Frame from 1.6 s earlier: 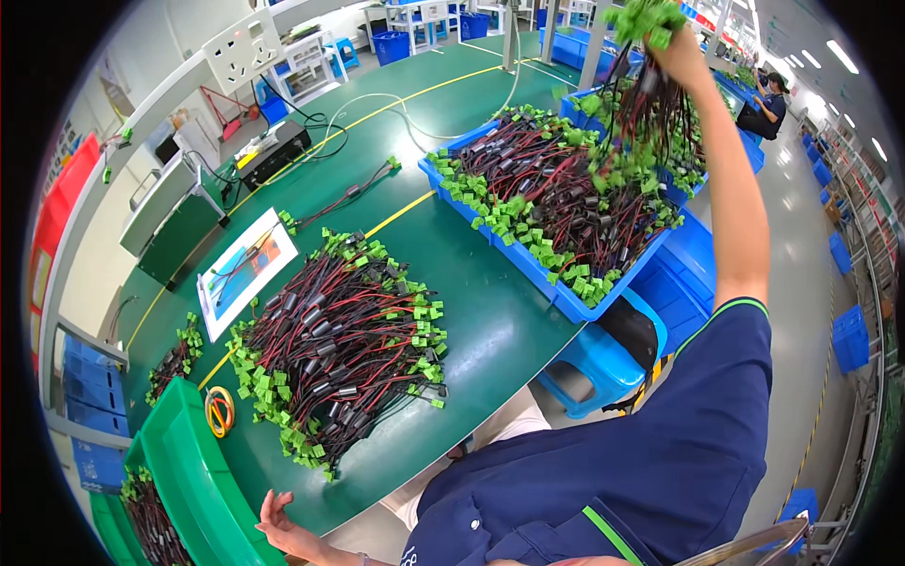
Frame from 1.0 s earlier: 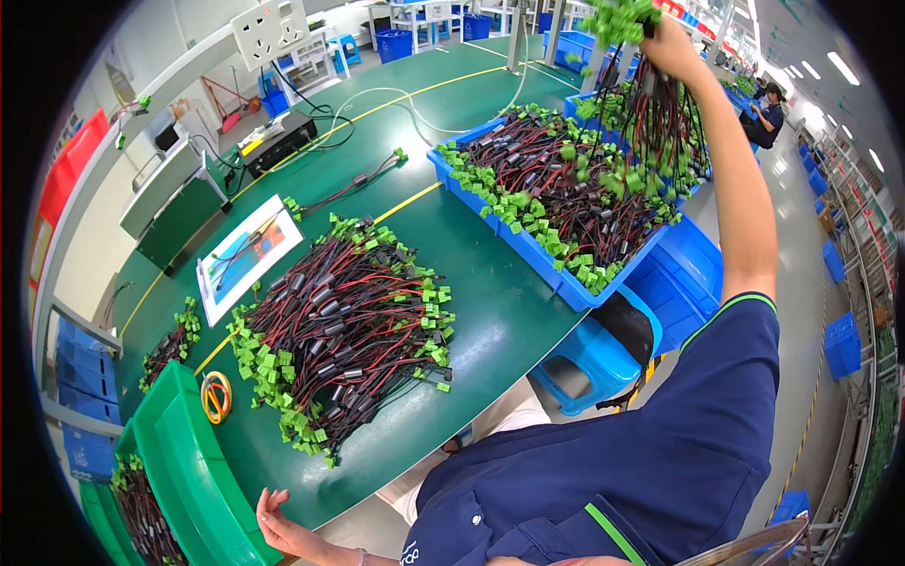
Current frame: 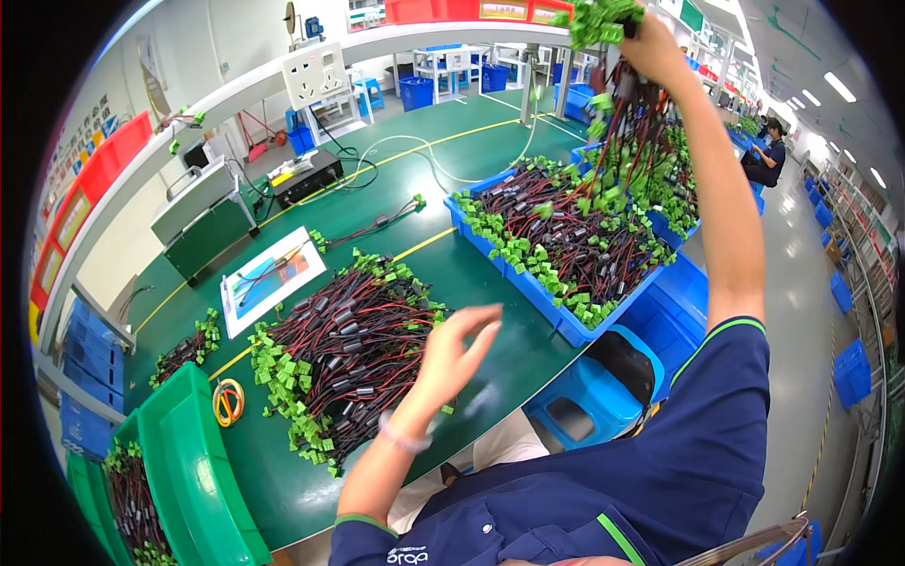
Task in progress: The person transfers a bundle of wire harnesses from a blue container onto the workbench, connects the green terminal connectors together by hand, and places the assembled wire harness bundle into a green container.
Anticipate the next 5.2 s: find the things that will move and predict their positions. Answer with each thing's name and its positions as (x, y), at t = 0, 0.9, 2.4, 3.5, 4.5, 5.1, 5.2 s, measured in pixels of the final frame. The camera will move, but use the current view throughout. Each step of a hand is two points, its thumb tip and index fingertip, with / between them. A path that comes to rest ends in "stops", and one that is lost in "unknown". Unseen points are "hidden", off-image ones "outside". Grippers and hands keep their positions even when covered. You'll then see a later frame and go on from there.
large bundle of red-black wire harnesses with green connectors: (631, 99) (586, 183) (614, 190) (589, 203) (670, 177) (610, 128) (583, 138)
left hand: (494, 330)/(493, 310) (481, 152)/(487, 150) (562, 192)/(562, 189) (515, 178)/(510, 180) (557, 143)/(568, 146) (563, 35)/(589, 43) (559, 18)/(581, 29)
right hand: (613, 34)/(617, 23) (566, 156)/(560, 132) (603, 151)/(592, 148) (565, 185)/(554, 154) (676, 131)/(669, 96) (602, 85)/(596, 69) (578, 80)/(574, 66)

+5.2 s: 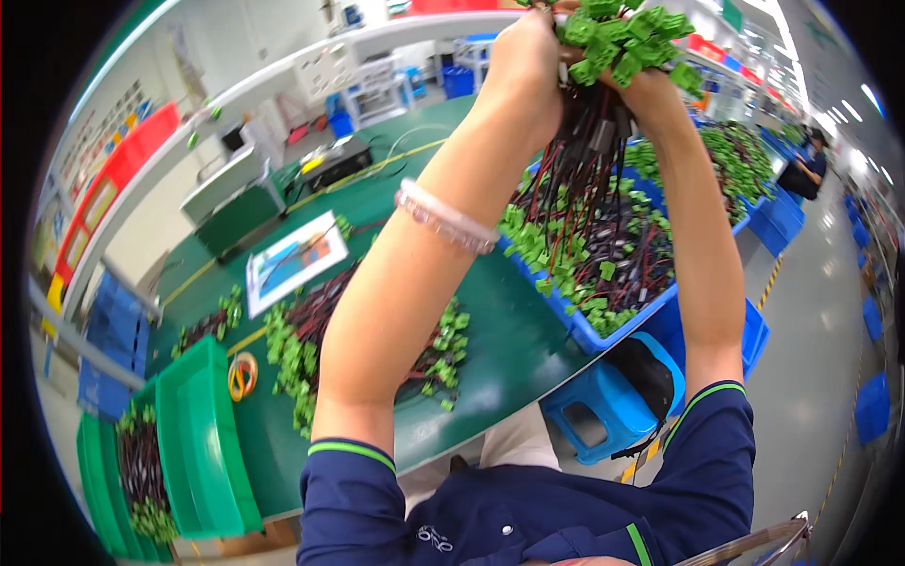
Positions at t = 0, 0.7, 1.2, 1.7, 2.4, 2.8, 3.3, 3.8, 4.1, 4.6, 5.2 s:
large bundle of red-black wire harnesses with green connectors: (594, 130) (376, 209) (402, 207) (432, 199) (428, 207) (435, 217) (421, 198) (424, 244) (449, 249) (465, 253) (458, 232)
left hand: outside/(581, 10) (211, 187)/(235, 177) (219, 174)/(244, 178) (128, 119)/(129, 127) (165, 107)/(184, 95) unknown
right hand: (591, 68)/(589, 54) (337, 143)/(329, 106) (342, 155)/(321, 113) (380, 162)/(363, 143) (372, 151)/(354, 107) (391, 176)/(369, 135) (373, 131)/(366, 127) (375, 181)/(349, 133) (403, 186)/(370, 112) (419, 181)/(391, 107) (423, 176)/(414, 133)

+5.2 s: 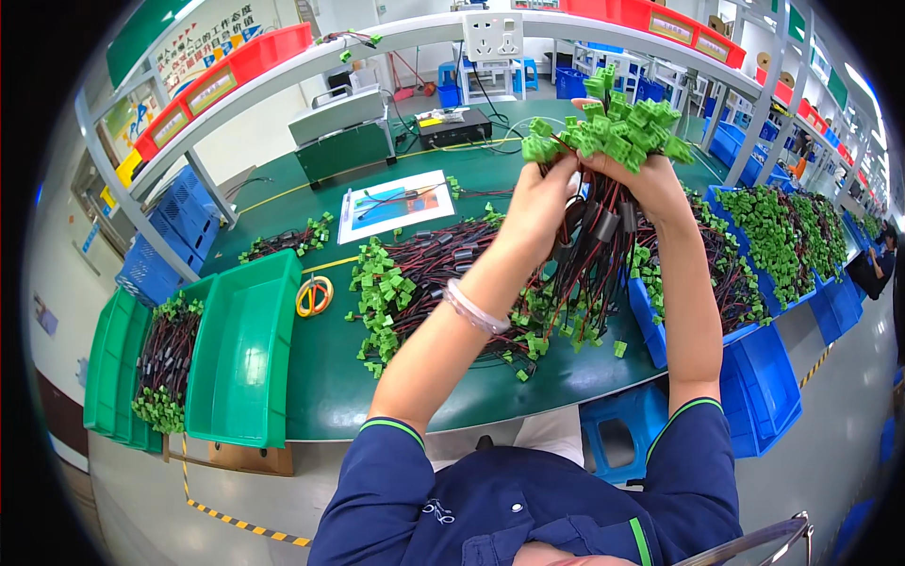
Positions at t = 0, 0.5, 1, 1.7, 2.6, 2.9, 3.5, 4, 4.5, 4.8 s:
large bundle of red-black wire harnesses with green connectors: (601, 215) (610, 187) (430, 314) (441, 327) hidden hidden hidden hidden hidden hidden
left hand: (571, 155)/(573, 147) (565, 152)/(572, 128) (399, 321)/(417, 307) (450, 391)/(457, 384) (444, 385)/(456, 369) (442, 393)/(457, 374) (427, 403)/(427, 377) (427, 401)/(442, 376) (411, 394)/(434, 375) (413, 389)/(441, 375)
right hand: (588, 157)/(584, 118) (584, 143)/(573, 100) (411, 307)/(375, 279) (451, 344)/(443, 284) (411, 299)/(399, 250) (385, 217)/(386, 225) (373, 237)/(375, 222) (429, 331)/(431, 290) (462, 382)/(460, 325) (476, 384)/(464, 339)

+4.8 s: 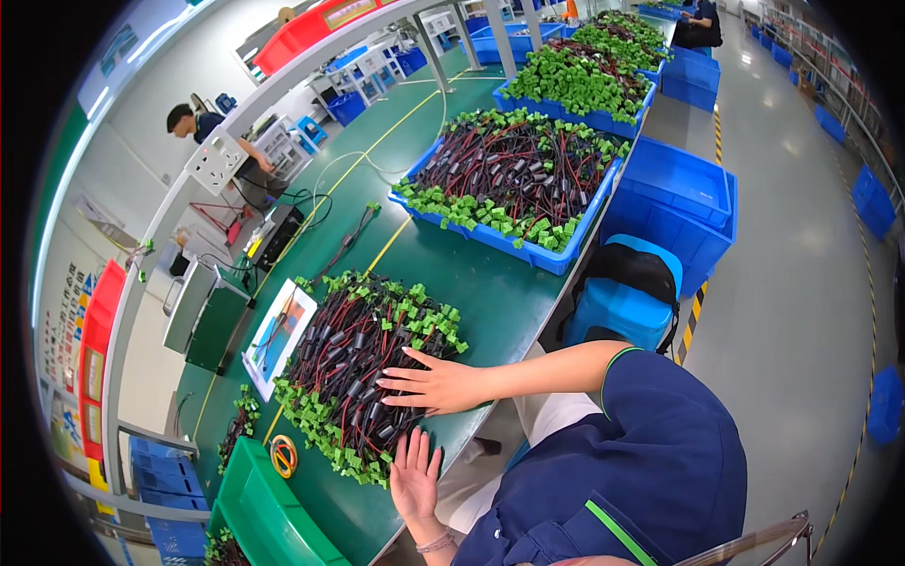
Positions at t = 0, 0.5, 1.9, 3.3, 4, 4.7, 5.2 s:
small bunch of red-black wire harnesses with green connectors: hidden hidden hidden (348, 368) (418, 271) (410, 248) (512, 201)
left hand: (391, 465)/(404, 436) (390, 467)/(409, 440) (412, 484)/(430, 460) (416, 480)/(433, 457) (411, 482)/(427, 457) (410, 458)/(410, 437) (426, 465)/(436, 435)
right hand: (433, 420)/(387, 400) (481, 468)/(462, 460) (354, 405)/(345, 400) (347, 372)/(352, 343) (398, 231)/(401, 241) (408, 166)/(401, 170) (532, 86)/(527, 119)

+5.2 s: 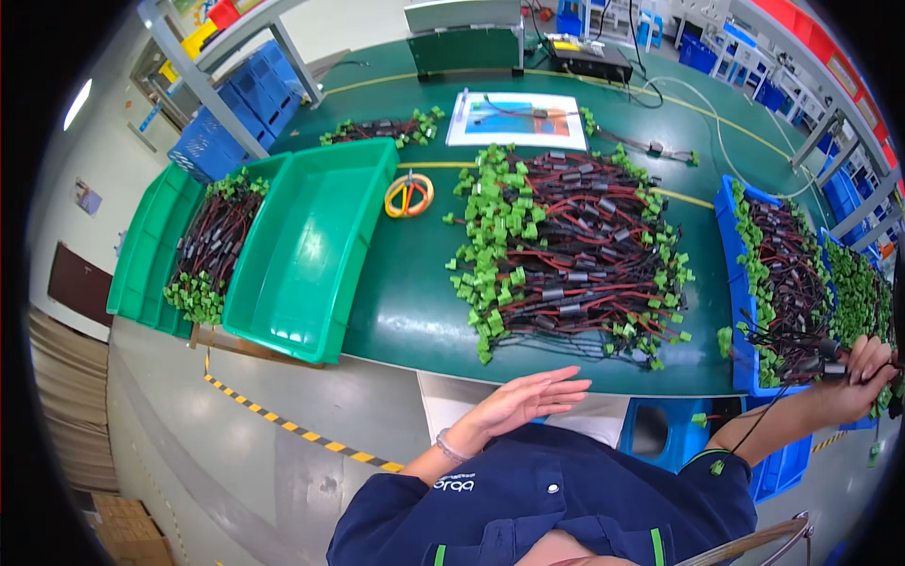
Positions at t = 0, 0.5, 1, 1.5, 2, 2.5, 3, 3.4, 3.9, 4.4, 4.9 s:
small bunch of red-black wire harnesses with green connectors: (820, 365) (601, 357) (569, 347) (556, 340) (551, 337) (549, 333) (553, 341) (500, 413) (522, 441) (514, 451) (521, 370)
left hand: (546, 378)/(572, 364) (596, 328)/(612, 313) (540, 278)/(580, 276) (566, 302)/(578, 292) (546, 301)/(565, 265) (559, 284)/(565, 253) (563, 318)/(568, 297) (498, 440)/(501, 441) (523, 488)/(531, 488) (497, 502)/(519, 496) (511, 313)/(532, 323)
right hand: (888, 365)/(873, 369) (594, 324)/(579, 329) (570, 307)/(571, 308) (584, 301)/(577, 293) (566, 300)/(564, 296) (550, 303)/(557, 292) (559, 322)/(555, 310) (582, 388)/(572, 374) (544, 346)/(542, 325) (534, 331)/(538, 299) (549, 408)/(516, 391)

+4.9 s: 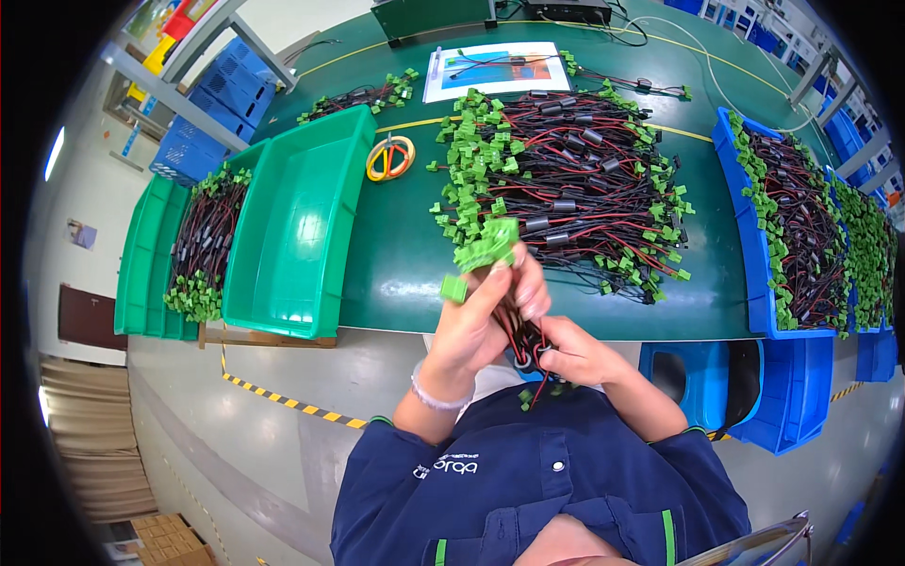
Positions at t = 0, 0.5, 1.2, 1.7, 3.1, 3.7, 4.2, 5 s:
small bunch of red-black wire harnesses with green connectors: (512, 318) (538, 316) (503, 266) (531, 280) (541, 291) stops
left hand: (492, 256)/(517, 265) (522, 279)/(537, 279) (462, 166)/(492, 179) (551, 228)/(571, 216) (511, 222)/(550, 204) (504, 230)/(526, 224) (519, 240)/(524, 213) (530, 246)/(539, 221)
right hand: (546, 359)/(513, 343) (552, 302)/(535, 346) (531, 355)/(523, 338) (545, 257)/(545, 247) (530, 266)/(539, 258) (538, 256)/(528, 263) (523, 265)/(540, 265) (531, 279)/(535, 262)

